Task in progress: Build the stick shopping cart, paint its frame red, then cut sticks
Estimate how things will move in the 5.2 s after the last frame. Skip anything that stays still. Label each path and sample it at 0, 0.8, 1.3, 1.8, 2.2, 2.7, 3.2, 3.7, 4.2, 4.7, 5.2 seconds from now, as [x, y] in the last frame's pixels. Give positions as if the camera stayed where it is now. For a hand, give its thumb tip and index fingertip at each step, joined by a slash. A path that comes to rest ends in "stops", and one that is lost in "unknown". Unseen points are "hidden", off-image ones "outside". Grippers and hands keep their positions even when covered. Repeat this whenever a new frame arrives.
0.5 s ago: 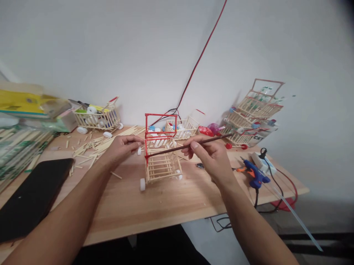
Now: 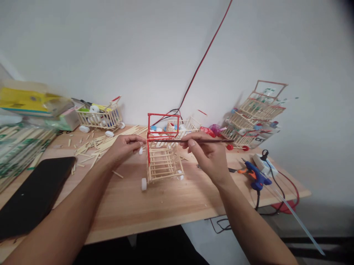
long dark-handled paintbrush: [192, 141] [195, 155] [203, 175] [204, 173] [216, 184] [222, 197] [223, 204] [208, 171] [212, 173] [218, 178] [219, 177]
right hand: [189, 142]/[182, 141] [185, 155]/[175, 154] [193, 174]/[182, 175] [195, 173]/[186, 173] [200, 184]/[191, 187] [201, 194]/[191, 196] [201, 197]/[189, 201] [194, 171]/[187, 175] [192, 172]/[186, 179] [199, 177]/[192, 181] [204, 175]/[197, 181]

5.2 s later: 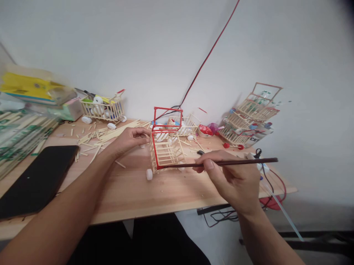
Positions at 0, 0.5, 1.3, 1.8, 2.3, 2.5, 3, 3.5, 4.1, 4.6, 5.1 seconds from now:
long dark-handled paintbrush: [218, 163] [225, 165] [222, 165] [223, 167] [222, 167] [225, 166] [243, 168] [238, 168] [238, 169] [241, 172] [252, 175]
right hand: [204, 162]/[199, 167] [210, 163]/[204, 166] [210, 163]/[205, 168] [210, 165]/[205, 170] [210, 165]/[205, 168] [215, 164]/[209, 167] [228, 165]/[222, 164] [226, 167]/[220, 167] [225, 167]/[219, 168] [227, 169]/[221, 170] [232, 169]/[227, 172]

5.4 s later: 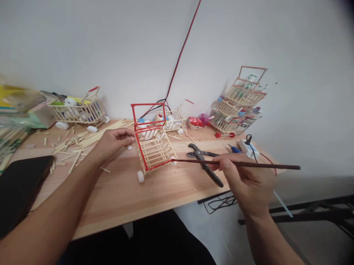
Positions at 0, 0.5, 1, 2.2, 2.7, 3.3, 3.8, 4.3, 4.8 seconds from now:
long dark-handled paintbrush: [236, 164] [238, 163] [242, 163] [240, 179] [224, 197] [217, 201] [225, 194] [227, 184] [226, 149]
right hand: [219, 160]/[213, 164] [221, 159]/[216, 162] [224, 160]/[219, 161] [221, 178]/[214, 174] [208, 194]/[197, 191] [203, 198]/[192, 196] [208, 191]/[200, 189] [213, 183]/[207, 179] [218, 151]/[212, 147]

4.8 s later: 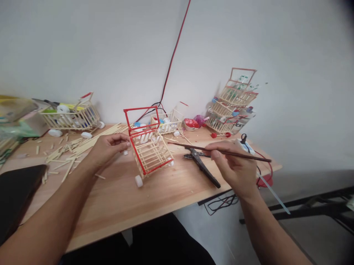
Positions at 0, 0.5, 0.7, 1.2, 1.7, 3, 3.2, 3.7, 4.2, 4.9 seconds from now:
long dark-handled paintbrush: [220, 151] [198, 141] [200, 143] [211, 155] [225, 162] [216, 118] [218, 116] [222, 119] [197, 128] [194, 136]
right hand: [212, 152]/[206, 149] [190, 140]/[184, 138] [193, 145]/[187, 142] [205, 157]/[197, 154] [216, 163]/[209, 161] [213, 118]/[211, 121] [217, 116]/[215, 119] [224, 116]/[218, 119] [199, 127]/[193, 128] [191, 137]/[185, 136]

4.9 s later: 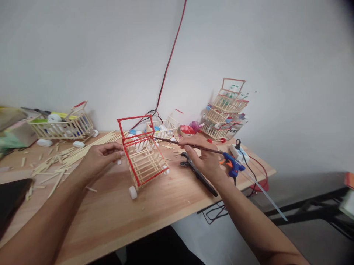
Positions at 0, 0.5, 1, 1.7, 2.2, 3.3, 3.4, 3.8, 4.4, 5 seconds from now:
long dark-handled paintbrush: [189, 145] [186, 149] [187, 150] [197, 163] [190, 157] [221, 174] [221, 173] [223, 175] [221, 169] [209, 152]
right hand: [186, 146]/[180, 145] [182, 149]/[175, 148] [183, 150]/[175, 149] [190, 162]/[182, 162] [186, 158]/[178, 157] [209, 174]/[202, 174] [208, 173]/[201, 172] [212, 175]/[203, 174] [211, 169]/[204, 167] [208, 150]/[203, 154]

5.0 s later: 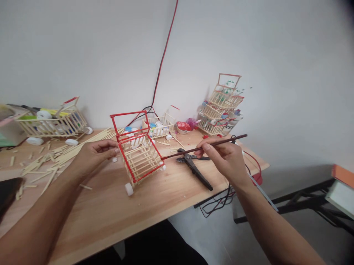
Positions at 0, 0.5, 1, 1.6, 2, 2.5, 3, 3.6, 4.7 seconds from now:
long dark-handled paintbrush: [204, 147] [203, 150] [206, 150] [199, 142] [196, 140] [188, 135] [183, 133] [187, 137] [189, 137]
right hand: [202, 145]/[198, 149] [205, 147]/[200, 152] [207, 147]/[203, 151] [200, 138]/[196, 144] [198, 136]/[193, 141] [189, 133]/[185, 135] [183, 132]/[178, 133] [183, 137]/[177, 138] [188, 138]/[182, 136]

